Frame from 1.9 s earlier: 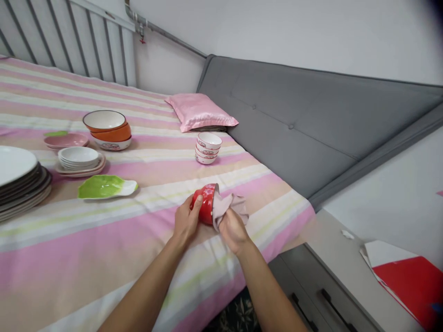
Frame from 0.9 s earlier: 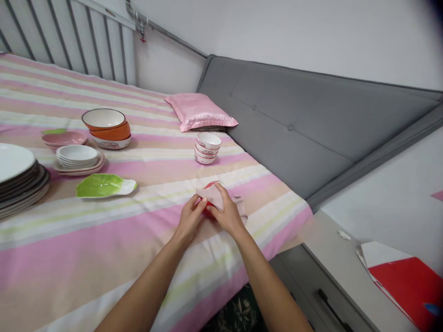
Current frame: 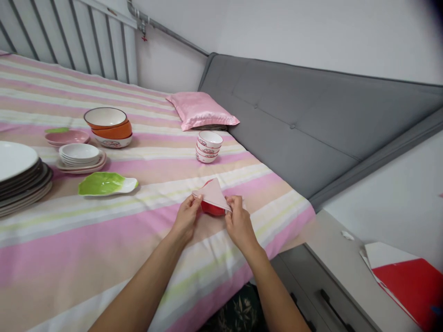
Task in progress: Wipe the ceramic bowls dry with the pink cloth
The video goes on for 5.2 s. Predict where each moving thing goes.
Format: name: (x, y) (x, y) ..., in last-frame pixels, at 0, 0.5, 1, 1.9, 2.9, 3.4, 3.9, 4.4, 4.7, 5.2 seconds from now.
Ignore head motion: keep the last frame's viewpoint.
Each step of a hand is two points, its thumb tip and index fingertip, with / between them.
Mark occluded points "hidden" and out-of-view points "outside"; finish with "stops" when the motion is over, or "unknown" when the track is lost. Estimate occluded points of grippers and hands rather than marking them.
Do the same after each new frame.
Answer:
red floral ceramic bowl: (213, 206) (211, 203) (214, 200) (219, 195) (235, 198) (235, 196) (231, 197) (228, 203) (225, 207) (224, 205)
pink cloth: (216, 195) (216, 193) (212, 202) (221, 206) (236, 213) (236, 207) (233, 208) (231, 205) stops
left hand: (203, 194)/(205, 197) (204, 195)/(206, 199) (203, 200)/(204, 199) (209, 201)/(205, 204) (231, 221)/(226, 195) (232, 221)/(225, 201) (232, 221)/(224, 198) (231, 218)/(220, 196) (228, 219)/(217, 197) (224, 212)/(216, 203)
right hand: (231, 214)/(225, 199) (223, 212)/(222, 214) (215, 218)/(220, 215) (225, 203)/(225, 203) (235, 214)/(238, 206) (237, 203)/(251, 196) (236, 204)/(237, 199) stops

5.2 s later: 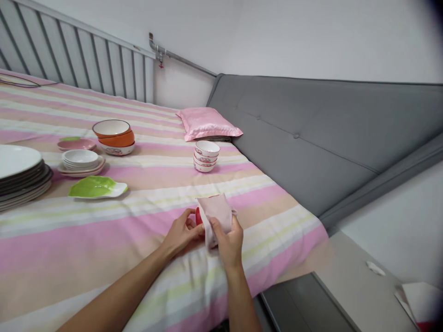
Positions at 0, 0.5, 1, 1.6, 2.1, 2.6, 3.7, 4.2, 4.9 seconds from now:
left hand: (206, 224)/(202, 214) (213, 236)/(206, 206) (211, 234)/(202, 207) (205, 221)/(201, 216) (197, 211)/(201, 229) (194, 207)/(200, 235) (208, 232)/(200, 205) (202, 214)/(200, 222) (192, 204)/(198, 233)
right hand: (215, 218)/(220, 213) (223, 217)/(226, 212) (218, 218)/(225, 212) (211, 221)/(218, 213) (207, 226)/(214, 220) (207, 226)/(213, 219) (213, 226)/(217, 215) (211, 227)/(214, 219) (207, 229)/(211, 219)

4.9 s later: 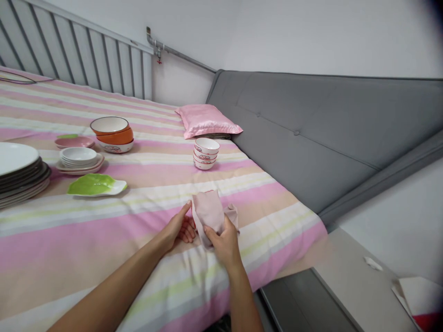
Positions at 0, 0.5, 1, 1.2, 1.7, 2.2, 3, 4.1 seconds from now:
red floral ceramic bowl: (206, 214) (207, 213) (207, 214) (206, 214) (205, 214) (204, 212) (202, 208) (192, 210)
pink cloth: (211, 212) (220, 212) (216, 212) (214, 212) (213, 211) (209, 213) (207, 214) (213, 221)
left hand: (191, 201)/(198, 230) (205, 227)/(202, 199) (204, 229)/(201, 201) (206, 228)/(199, 201) (203, 216)/(201, 207) (194, 205)/(198, 221) (188, 202)/(196, 227) (191, 226)/(179, 229)
right hand: (207, 226)/(211, 216) (214, 221)/(219, 211) unknown

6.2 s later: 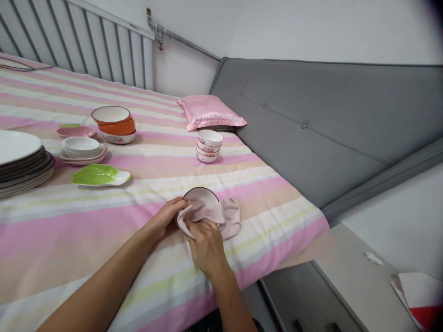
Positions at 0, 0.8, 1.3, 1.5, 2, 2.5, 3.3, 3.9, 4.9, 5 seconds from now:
red floral ceramic bowl: (201, 202) (191, 197) (188, 203) (190, 204) (191, 204) (191, 204) (191, 203) (190, 203) (198, 213) (199, 214)
pink cloth: (213, 215) (206, 208) (213, 212) (231, 217) (236, 219) (225, 228) (231, 225) (229, 224) (228, 214) (228, 214)
left hand: (192, 205)/(190, 207) (182, 199)/(186, 198) (178, 198)/(184, 193) (178, 197)/(182, 194) (178, 198)/(182, 194) (178, 197)/(183, 193) (178, 197)/(182, 193) (178, 197)/(182, 194) (188, 204)/(191, 194) (188, 205)/(192, 195)
right hand: (189, 236)/(182, 221) (215, 226)/(206, 204) (227, 215)/(223, 205) (239, 211)/(232, 202) (246, 213)/(242, 208) (226, 216)/(228, 212) (238, 213)/(237, 212) (248, 209)/(242, 209) (232, 223)/(229, 209) (230, 220)/(228, 209)

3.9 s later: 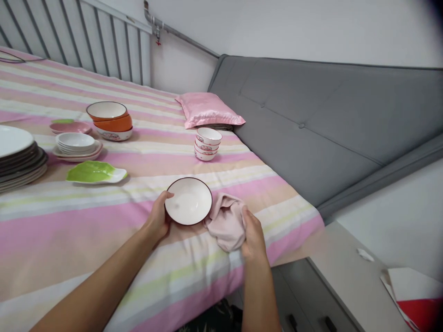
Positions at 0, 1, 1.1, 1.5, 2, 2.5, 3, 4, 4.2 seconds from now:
red floral ceramic bowl: (188, 201) (196, 211) (197, 212) (199, 217) (204, 217) (208, 226) stops
pink cloth: (227, 222) (226, 212) (226, 212) (227, 210) (227, 208) (226, 213) (232, 212) (233, 214) (231, 217)
left hand: (176, 195)/(180, 192) (186, 202)/(190, 192) (186, 203)/(190, 193) (192, 211)/(197, 194) (206, 230)/(203, 194) (202, 241)/(210, 198) (200, 239)/(209, 197) (206, 240)/(209, 199) (204, 239)/(210, 207)
right hand: (246, 207)/(240, 207) (230, 221)/(227, 207) (228, 218)/(226, 207) (220, 214)/(230, 200) (217, 220)/(215, 211) (226, 223)/(219, 229) (226, 215)/(221, 211) (229, 220)/(225, 225) (229, 221)/(224, 229)

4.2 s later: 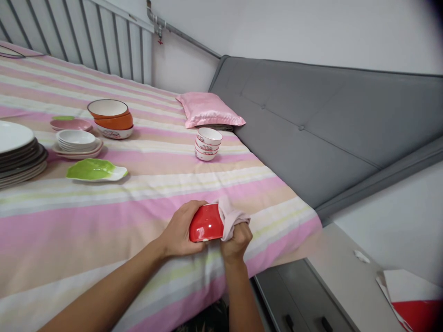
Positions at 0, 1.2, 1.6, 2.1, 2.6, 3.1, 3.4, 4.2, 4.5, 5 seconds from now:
right hand: (229, 221)/(223, 229) (230, 223)/(225, 227) (228, 221)/(226, 221) (225, 213)/(224, 208) (228, 220)/(222, 217) (224, 212)/(223, 207) (226, 218)/(225, 213) (219, 218)/(221, 207) (227, 221)/(223, 216) (221, 220)/(221, 215)

